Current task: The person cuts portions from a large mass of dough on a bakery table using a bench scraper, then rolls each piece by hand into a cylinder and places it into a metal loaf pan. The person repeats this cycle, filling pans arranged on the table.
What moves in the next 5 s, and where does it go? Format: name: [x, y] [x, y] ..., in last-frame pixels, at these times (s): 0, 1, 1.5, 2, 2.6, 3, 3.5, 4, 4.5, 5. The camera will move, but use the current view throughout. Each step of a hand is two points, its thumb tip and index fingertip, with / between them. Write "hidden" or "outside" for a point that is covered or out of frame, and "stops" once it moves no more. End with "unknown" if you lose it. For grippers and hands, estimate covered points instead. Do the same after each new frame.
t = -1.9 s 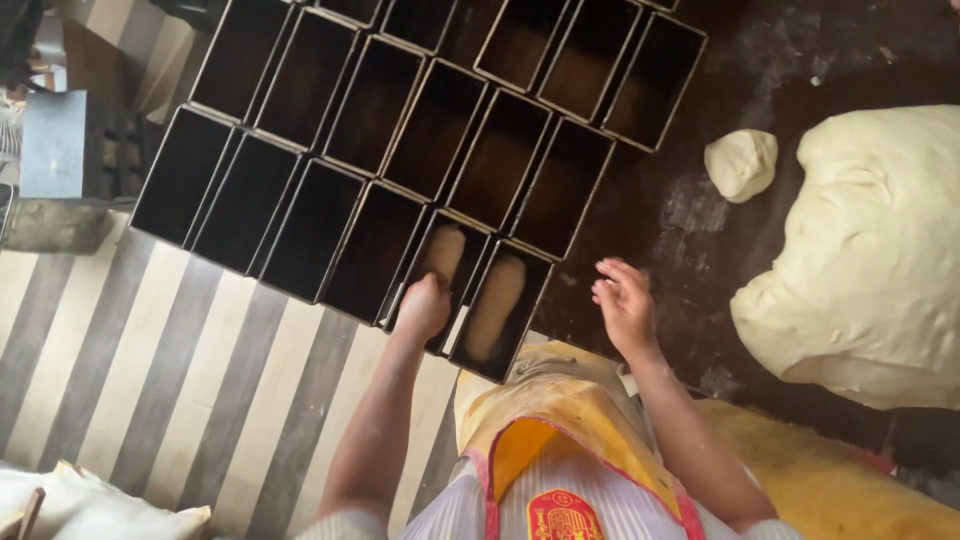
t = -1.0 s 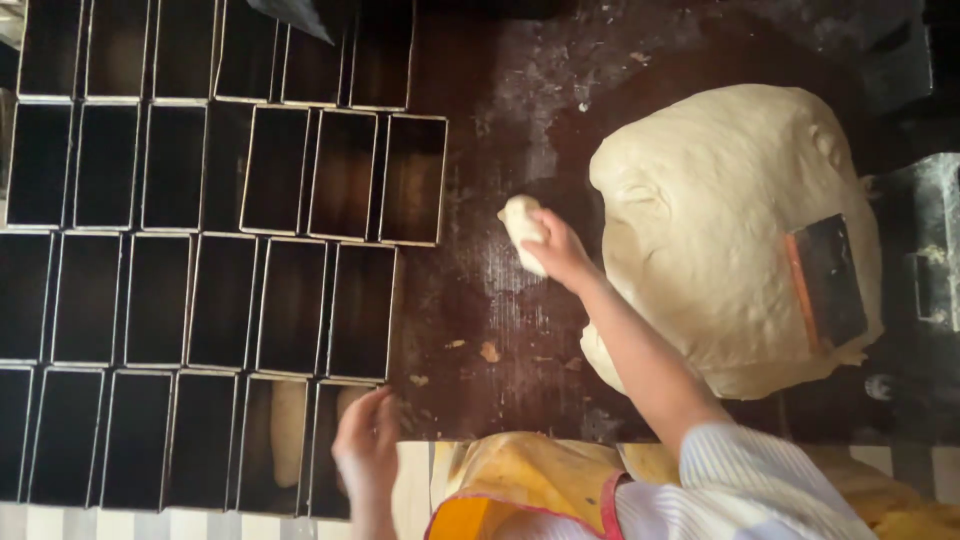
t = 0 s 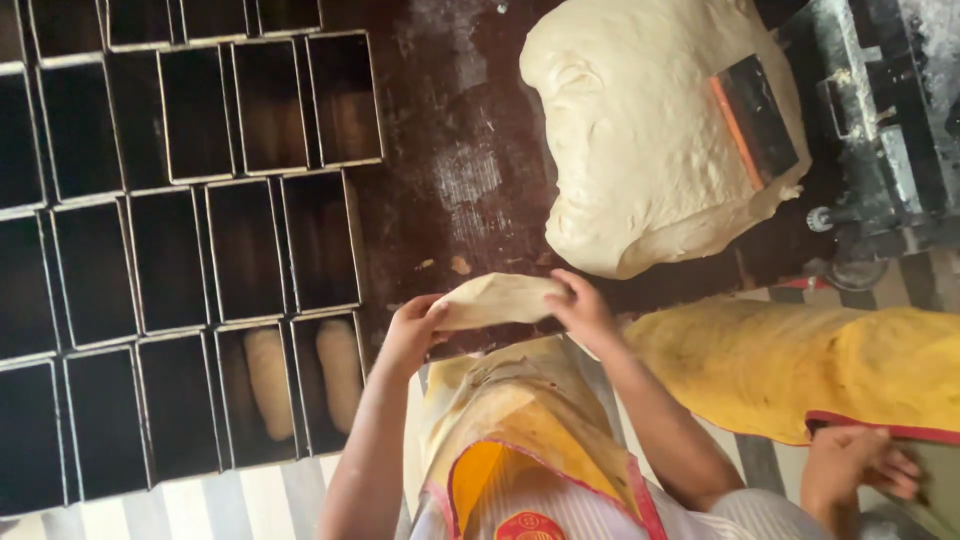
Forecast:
dough portion: [498, 300] [508, 283] [522, 280] [507, 254] [538, 283] [534, 296] [543, 310] [517, 276] [541, 248] [540, 250]
left hand: [444, 306]/[449, 300] [473, 259]/[469, 251] [499, 274]/[500, 261] [498, 257]/[486, 221] [474, 285]/[465, 284] [460, 267]/[455, 258] [542, 272]/[533, 232] [545, 272]/[533, 240] [523, 238]/[522, 211] [533, 325]/[525, 269]
right hand: [546, 299]/[553, 274] [517, 262]/[516, 231] [527, 275]/[518, 258] [506, 258]/[507, 220] [571, 274]/[589, 274] [591, 289]/[594, 272] [738, 270]/[718, 244] [670, 295]/[667, 283] [499, 286]/[522, 234] [533, 319]/[526, 262]

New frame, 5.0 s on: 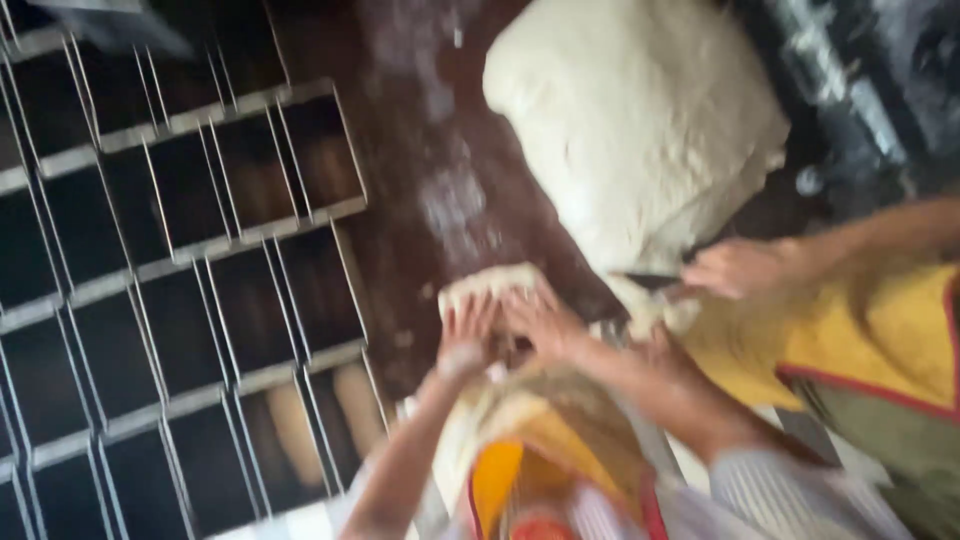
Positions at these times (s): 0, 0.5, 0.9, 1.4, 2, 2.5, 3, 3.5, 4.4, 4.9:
dough portion: [492, 289] [507, 332] [496, 304] [486, 283] [494, 326] [501, 323] [474, 264] [467, 251] [488, 323] [474, 242]
left hand: [514, 352]/[494, 299] [504, 362]/[500, 339] [512, 366]/[496, 316] [502, 345]/[487, 299] [507, 377]/[496, 336] [502, 324]/[489, 292] [455, 236]/[439, 220] [446, 224]/[424, 214] [449, 357]/[423, 334] [451, 216]/[423, 206]
right hand: [512, 347]/[496, 291] [528, 355]/[515, 338] [508, 364]/[504, 316] [510, 346]/[498, 296] [519, 371]/[511, 336] [515, 325]/[508, 297] [473, 228]/[470, 202] [456, 216]/[452, 176] [534, 293]/[522, 269] [465, 204]/[455, 167]

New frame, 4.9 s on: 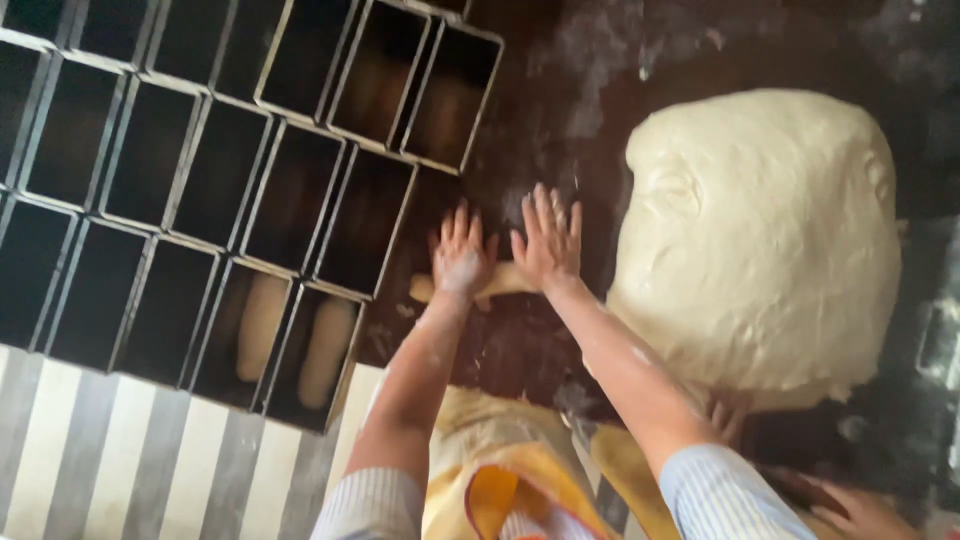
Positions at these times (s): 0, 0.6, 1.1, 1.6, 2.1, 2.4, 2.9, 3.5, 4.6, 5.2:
dough portion: [499, 279] [502, 277] [478, 337] [332, 433] [159, 388] [199, 337] [88, 354] stops
dough portion: hidden hidden [575, 237] [575, 237] [575, 237] [575, 237] [483, 220] [456, 335] [449, 336] [449, 321]
left hand: [495, 235]/[477, 209] [509, 255]/[484, 223] [413, 340]/[393, 329] [280, 463]/[273, 446] [149, 452]/[128, 438] [222, 310]/[221, 285] [223, 360]/[225, 347] [381, 356]/[389, 332] [400, 328]/[403, 302] [435, 327]/[435, 283]
right hand: [515, 234]/[529, 195] [524, 247]/[538, 211] [541, 329]/[550, 324] [395, 387]/[399, 372] [233, 351]/[226, 329] [417, 338]/[415, 326] [475, 208]/[500, 184] [481, 363]/[494, 349] [465, 347]/[467, 326] [448, 329]/[458, 291]

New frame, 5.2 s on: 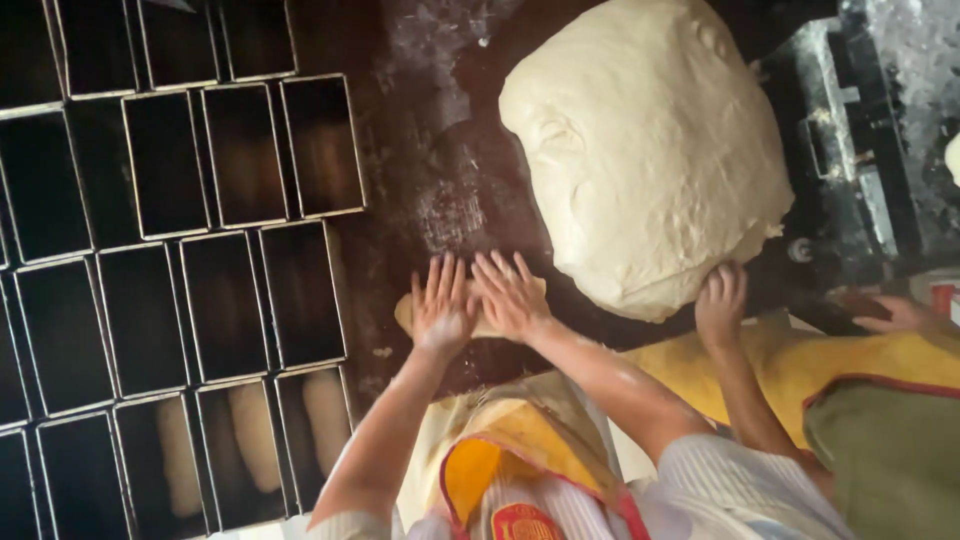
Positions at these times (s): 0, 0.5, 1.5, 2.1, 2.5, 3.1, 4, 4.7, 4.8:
dough portion: [473, 307] [484, 298] [491, 328] [499, 337] [517, 337] [499, 310] [491, 299] [489, 321] [491, 320]
left hand: [475, 302]/[457, 266] [437, 316]/[430, 316] [514, 292]/[495, 256] [548, 301]/[532, 268] [525, 287]/[512, 255] [499, 304]/[493, 285] [510, 356]/[500, 301] [503, 357]/[503, 337] [501, 379]/[502, 340]
right hand: [486, 299]/[479, 264] [524, 301]/[541, 295] [540, 323]/[540, 313] [487, 335]/[488, 299] [495, 346]/[491, 321] [500, 335]/[510, 292] [511, 380]/[508, 315] [526, 343]/[515, 328] [519, 373]/[515, 344]

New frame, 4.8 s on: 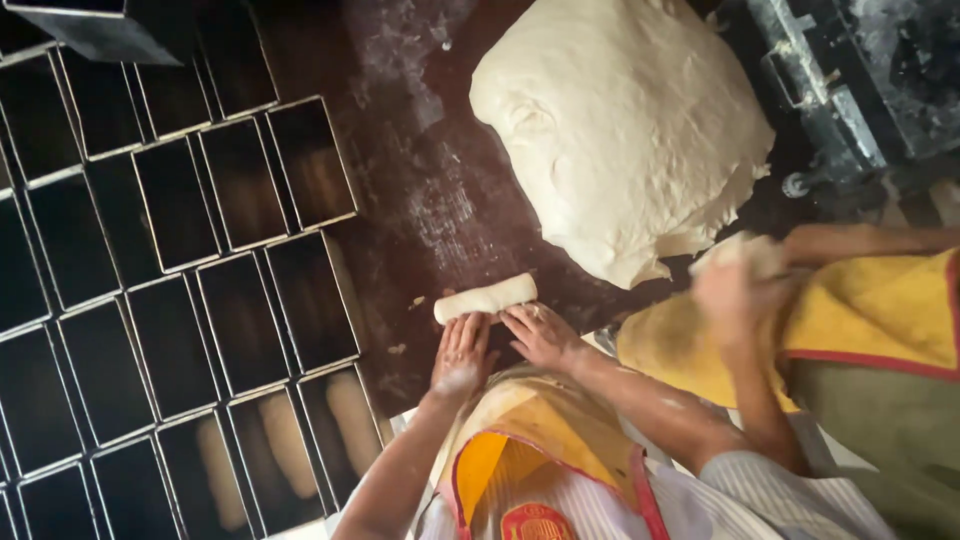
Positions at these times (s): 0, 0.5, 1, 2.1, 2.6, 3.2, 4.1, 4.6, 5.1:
dough portion: [486, 299] [481, 285] [489, 295] [472, 265] [451, 223] [478, 296] [482, 313] [467, 276] [496, 304]
left hand: [493, 354]/[486, 316] [509, 352]/[488, 296] [487, 295]/[478, 270] [465, 252]/[442, 234] [431, 194]/[410, 180] [434, 322]/[434, 301] [477, 307]/[453, 283] [454, 255]/[417, 237] [447, 322]/[433, 311]
right hand: [512, 346]/[502, 318] [503, 356]/[494, 292] [500, 278]/[489, 264] [471, 244]/[461, 223] [445, 180]/[442, 146] [518, 291]/[518, 277] [487, 300]/[472, 277] [464, 241]/[462, 208] [543, 274]/[545, 254]

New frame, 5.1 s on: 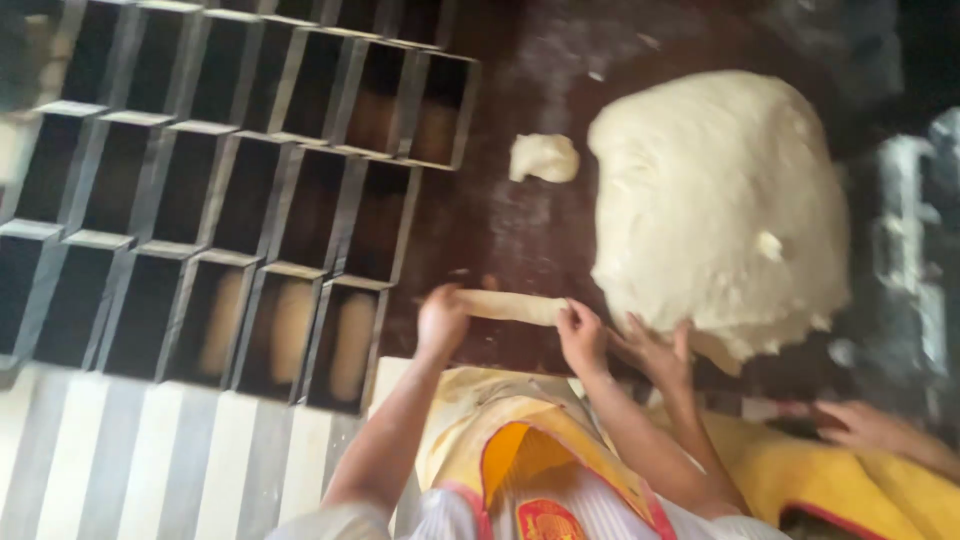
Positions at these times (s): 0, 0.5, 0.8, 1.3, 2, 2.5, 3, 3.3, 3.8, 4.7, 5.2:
dough portion: [510, 307] [357, 376] [181, 379] [158, 350] [81, 298] [81, 298] [81, 298] [81, 298] hidden hidden hidden
dough portion: [543, 158] [543, 158] [543, 158] [543, 158] [478, 155] [485, 341] [470, 357] [482, 344] [534, 298] [601, 103] [602, 125]
large dough mass: [720, 214] [720, 214] [720, 214] [720, 214] [720, 214] [720, 214] [720, 214] [720, 214] [720, 214] [711, 245] [725, 230]
left hand: [461, 296]/[454, 281] [309, 421]/[302, 407] [173, 438]/[158, 430] [163, 335]/[166, 321] [290, 291]/[288, 280] [465, 313]/[497, 337] [421, 339]/[426, 324] [441, 321]/[427, 299] [502, 278]/[504, 252] [613, 138]/[621, 96] [611, 156]/[624, 120]
right hand: [562, 308]/[573, 294] [420, 323]/[421, 307] [215, 316]/[210, 294] [435, 326]/[433, 313] [486, 143]/[500, 141] [513, 338]/[517, 322] [533, 393]/[533, 378] [531, 361]/[546, 345] [561, 342]/[569, 313] [677, 199]/[679, 173] [661, 188]/[661, 156]

